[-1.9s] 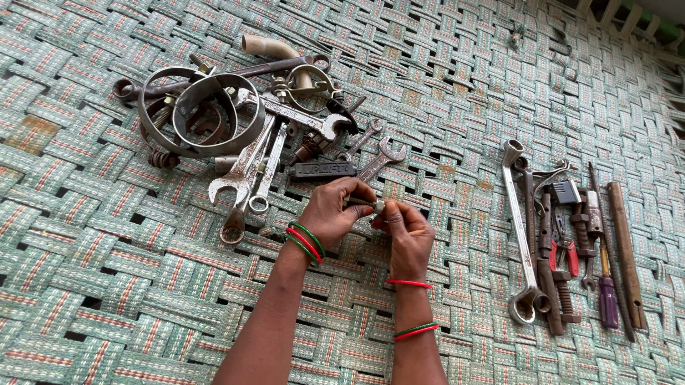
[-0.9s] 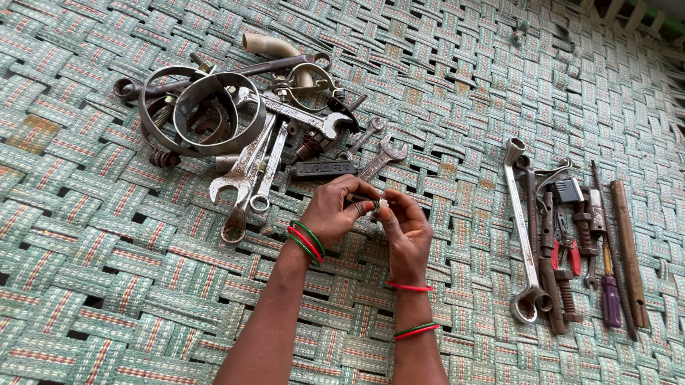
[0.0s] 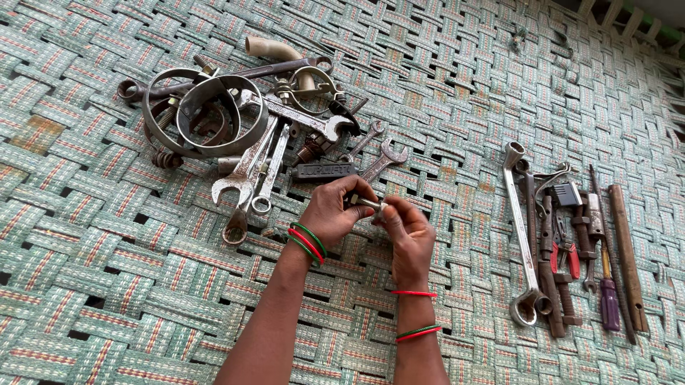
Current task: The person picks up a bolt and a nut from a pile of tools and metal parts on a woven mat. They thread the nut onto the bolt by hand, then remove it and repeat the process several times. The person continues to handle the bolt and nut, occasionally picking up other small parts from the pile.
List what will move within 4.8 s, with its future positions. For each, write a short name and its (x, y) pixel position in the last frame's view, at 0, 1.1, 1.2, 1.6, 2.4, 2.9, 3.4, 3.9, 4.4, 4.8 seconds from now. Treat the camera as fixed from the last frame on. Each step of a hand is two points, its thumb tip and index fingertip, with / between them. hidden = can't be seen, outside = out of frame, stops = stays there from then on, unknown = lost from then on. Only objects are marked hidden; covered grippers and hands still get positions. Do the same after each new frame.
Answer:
silver hex nut: (382, 209) (383, 204) (382, 203) (382, 200) (371, 205) (369, 205) (368, 206) (371, 207) stops
left hand: (373, 211)/(371, 200) (374, 208)/(376, 197) (373, 207)/(376, 195) (371, 203)/(375, 193) (361, 211)/(359, 203) (358, 208)/(359, 203) (356, 208)/(357, 203) (356, 211)/(358, 206) (358, 209)/(360, 203) (362, 208)/(360, 204)
right hand: (390, 209)/(387, 199) (388, 211)/(387, 198) (390, 207)/(388, 196) (383, 207)/(383, 195) (373, 207)/(372, 198) (373, 213)/(370, 200) (370, 213)/(370, 199) (371, 216)/(372, 199) (371, 212)/(371, 199) (367, 218)/(372, 198)

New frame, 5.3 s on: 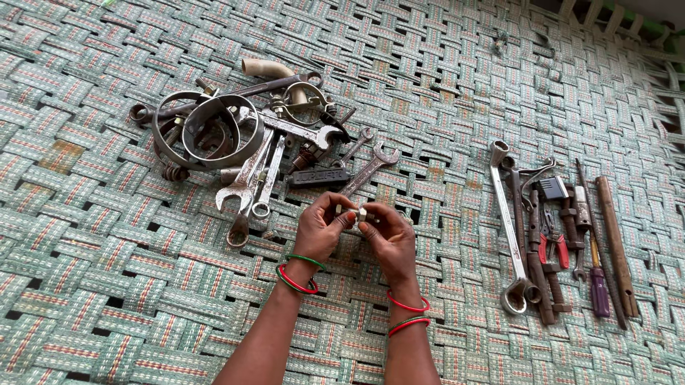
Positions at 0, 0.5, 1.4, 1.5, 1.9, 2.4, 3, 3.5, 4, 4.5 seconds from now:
left hand: (353, 214)/(351, 207) (356, 216)/(352, 209) (358, 219)/(357, 212) (357, 219)/(357, 211) (358, 219)/(356, 211) (359, 222)/(359, 213) (360, 221)/(358, 211) (362, 222)/(361, 213) stops

